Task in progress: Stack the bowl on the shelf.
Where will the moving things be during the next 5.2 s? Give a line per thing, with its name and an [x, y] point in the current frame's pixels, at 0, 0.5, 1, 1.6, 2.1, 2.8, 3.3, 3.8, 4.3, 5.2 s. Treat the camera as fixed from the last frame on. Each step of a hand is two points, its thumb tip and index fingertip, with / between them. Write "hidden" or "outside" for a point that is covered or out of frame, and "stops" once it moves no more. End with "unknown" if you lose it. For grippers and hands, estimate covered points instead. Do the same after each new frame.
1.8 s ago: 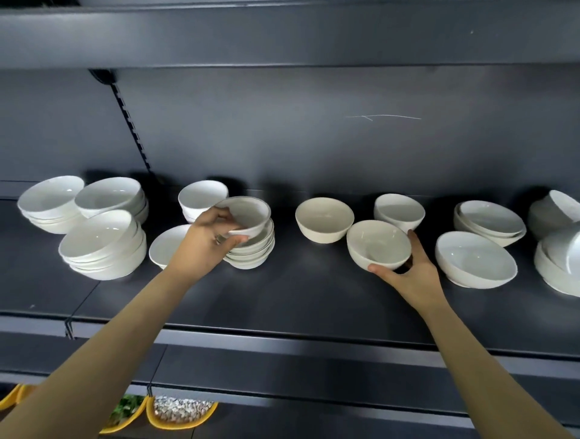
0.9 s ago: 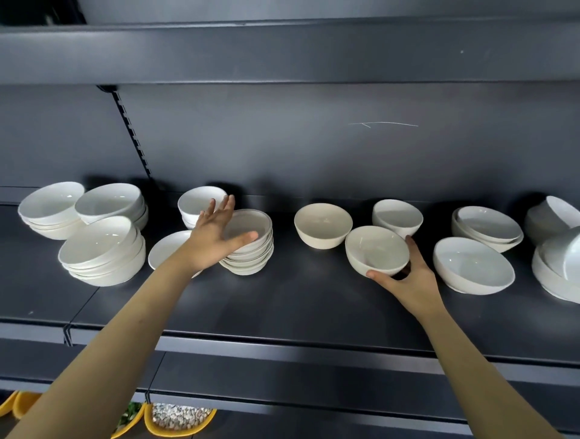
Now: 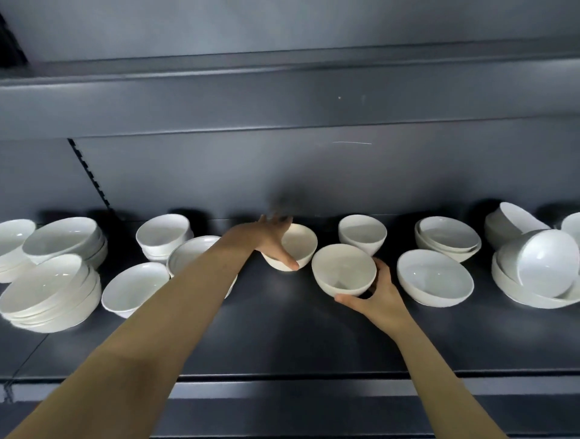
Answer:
cream bowl: [292, 246] [288, 226] [334, 256] [332, 259] [325, 261] [301, 260] [299, 256] [293, 255] stops
cream bowl: [343, 270] [344, 268] [330, 283] [329, 287] [325, 287] [303, 286] [303, 282] [298, 281] stops
small deep white bowl: [362, 233] [362, 233] [362, 233] [362, 233] [362, 233] [362, 233] [359, 235] [328, 193] [194, 201] [156, 223]
left hand: [297, 266]/[290, 214] [294, 246]/[287, 198] [334, 281]/[335, 226] [335, 289]/[326, 224] [328, 295]/[305, 244] [302, 296]/[280, 257] [302, 292]/[275, 255] [276, 320]/[251, 284] [139, 323]/[96, 311] [140, 308]/[108, 295]
right hand: [335, 299]/[367, 256] [339, 297]/[365, 257] [334, 300]/[348, 259] [334, 298]/[346, 260] [335, 298]/[346, 258] [351, 250]/[389, 228] [338, 235]/[373, 209] [306, 194]/[339, 162] [169, 206]/[198, 167] [134, 236]/[161, 202]

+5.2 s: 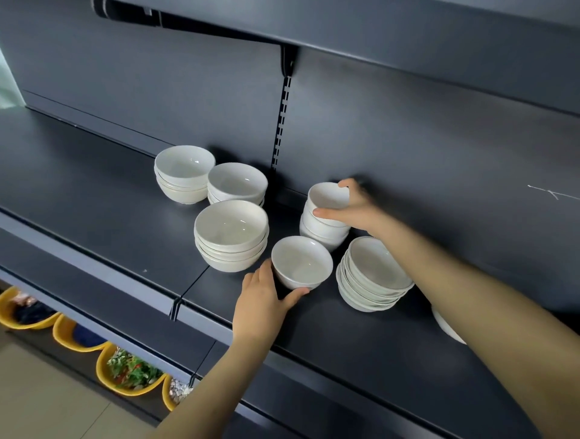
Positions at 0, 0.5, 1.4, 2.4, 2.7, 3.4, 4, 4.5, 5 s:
wide white bowl: outside outside outside outside outside outside [513, 296] [485, 298] [475, 297]
left hand: [306, 286]/[272, 256] [300, 282]/[274, 250] outside outside outside outside [575, 347]/[525, 259] [528, 339]/[500, 265] [455, 317]/[390, 225]
right hand: [313, 210]/[338, 184] [350, 222]/[360, 180] outside outside outside outside outside outside [560, 283]/[543, 217]

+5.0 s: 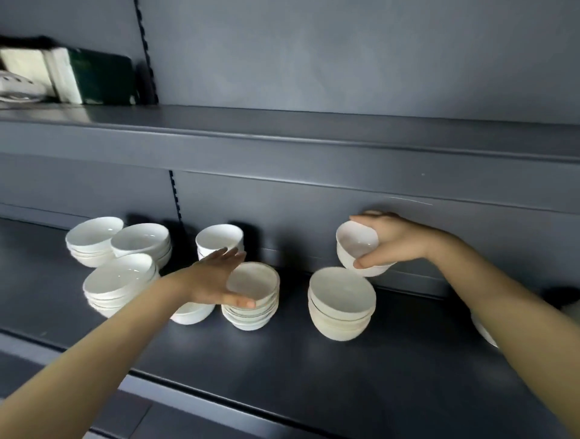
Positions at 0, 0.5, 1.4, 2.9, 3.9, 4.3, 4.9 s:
shallow white bowl: [362, 247] [239, 240] [181, 279] [191, 297] stops
cream bowl: [484, 332] [484, 332] [484, 332] [484, 332] [484, 332] [495, 320] [472, 321]
left hand: [258, 309]/[247, 249] [178, 324]/[174, 267] [183, 329]/[165, 290] [221, 288]/[217, 257] [533, 368]/[505, 309] [540, 353]/[495, 307] [506, 353]/[478, 306]
right hand: [352, 265]/[348, 217] [225, 258]/[223, 214] [173, 298]/[165, 252] [276, 290]/[272, 244] outside outside outside

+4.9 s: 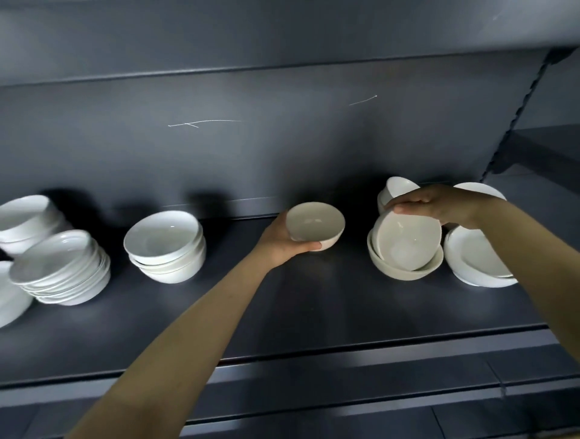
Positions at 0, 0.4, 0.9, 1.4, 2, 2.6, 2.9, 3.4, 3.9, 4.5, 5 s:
cream bowl: [314, 226] [289, 235] [264, 238] [250, 247] [253, 255] [253, 256] [251, 254] [251, 258] [251, 258] [253, 257] [256, 261]
round white bowl: [407, 239] [397, 216] [308, 196] [255, 212] [250, 229] [249, 230] [246, 231] [246, 234] [247, 234] [247, 234] [253, 253]
large cream bowl: [404, 269] [404, 269] [404, 269] [404, 269] [404, 269] [404, 269] [404, 269] [395, 257] [375, 260] [273, 208] [237, 229]
left hand: [321, 248]/[304, 213] [296, 256]/[277, 222] [272, 263]/[233, 230] [258, 264]/[223, 233] [258, 264]/[222, 232] [258, 264]/[223, 233] [256, 264]/[223, 235] [255, 267]/[226, 238] stops
right hand: [393, 208]/[386, 207] [389, 181]/[383, 182] [303, 160]/[309, 171] [259, 185]/[267, 198] [256, 202]/[259, 208] [261, 207]/[263, 213] [291, 213]/[297, 197] [372, 261]/[372, 222] [353, 269]/[349, 229] [262, 234]/[252, 177] [228, 255]/[212, 210]

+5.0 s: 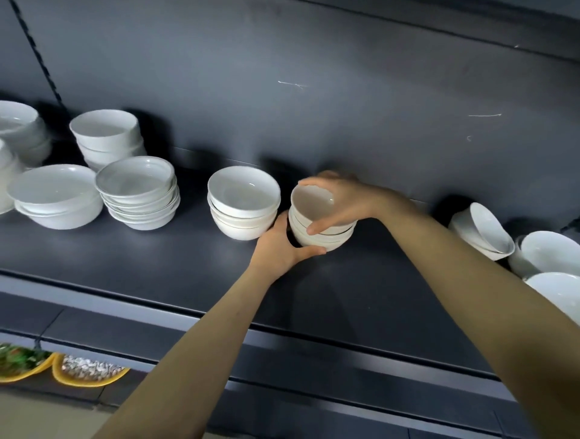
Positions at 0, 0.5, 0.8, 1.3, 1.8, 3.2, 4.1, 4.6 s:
small flared white bowl: [488, 229] [488, 229] [488, 229] [488, 229] [495, 230] [461, 220] [410, 247] [407, 252]
straight-sided white bowl: [551, 253] [551, 253] [551, 253] [551, 253] [551, 253] [543, 255] [541, 247] [499, 225]
left hand: [326, 251]/[299, 211] [323, 259]/[291, 204] [322, 281]/[295, 206] [424, 250]/[394, 181] [509, 249]/[479, 185] [482, 244]/[462, 200] [434, 275]/[396, 219] [434, 278]/[392, 228]
right hand: [307, 230]/[298, 180] [315, 206]/[327, 169] [374, 214]/[390, 184] [485, 241]/[497, 217] [563, 258]/[572, 227] [537, 259]/[541, 241] [539, 254]/[546, 227] [514, 244]/[514, 201]

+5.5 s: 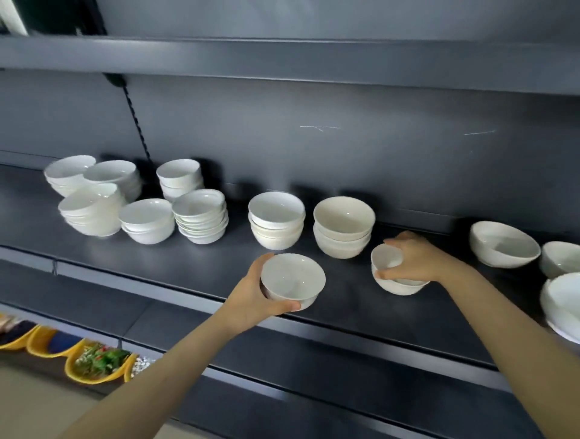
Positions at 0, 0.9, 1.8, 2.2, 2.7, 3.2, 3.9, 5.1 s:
small flared white bowl: [293, 281] [180, 256] [114, 190] [130, 195] [131, 203] [135, 204] [133, 204] hidden
left hand: [298, 305]/[277, 254] [194, 272]/[167, 241] [130, 204]/[108, 179] [142, 210]/[116, 184] [147, 218]/[117, 187] [149, 221]/[120, 193] [141, 229]/[114, 194] [415, 311]/[414, 262]
right hand: [373, 276]/[381, 246] [279, 273]/[275, 245] [175, 230]/[217, 200] [182, 233]/[216, 202] [182, 234]/[217, 203] [181, 234]/[218, 204] [180, 238]/[213, 203] [538, 347]/[557, 302]

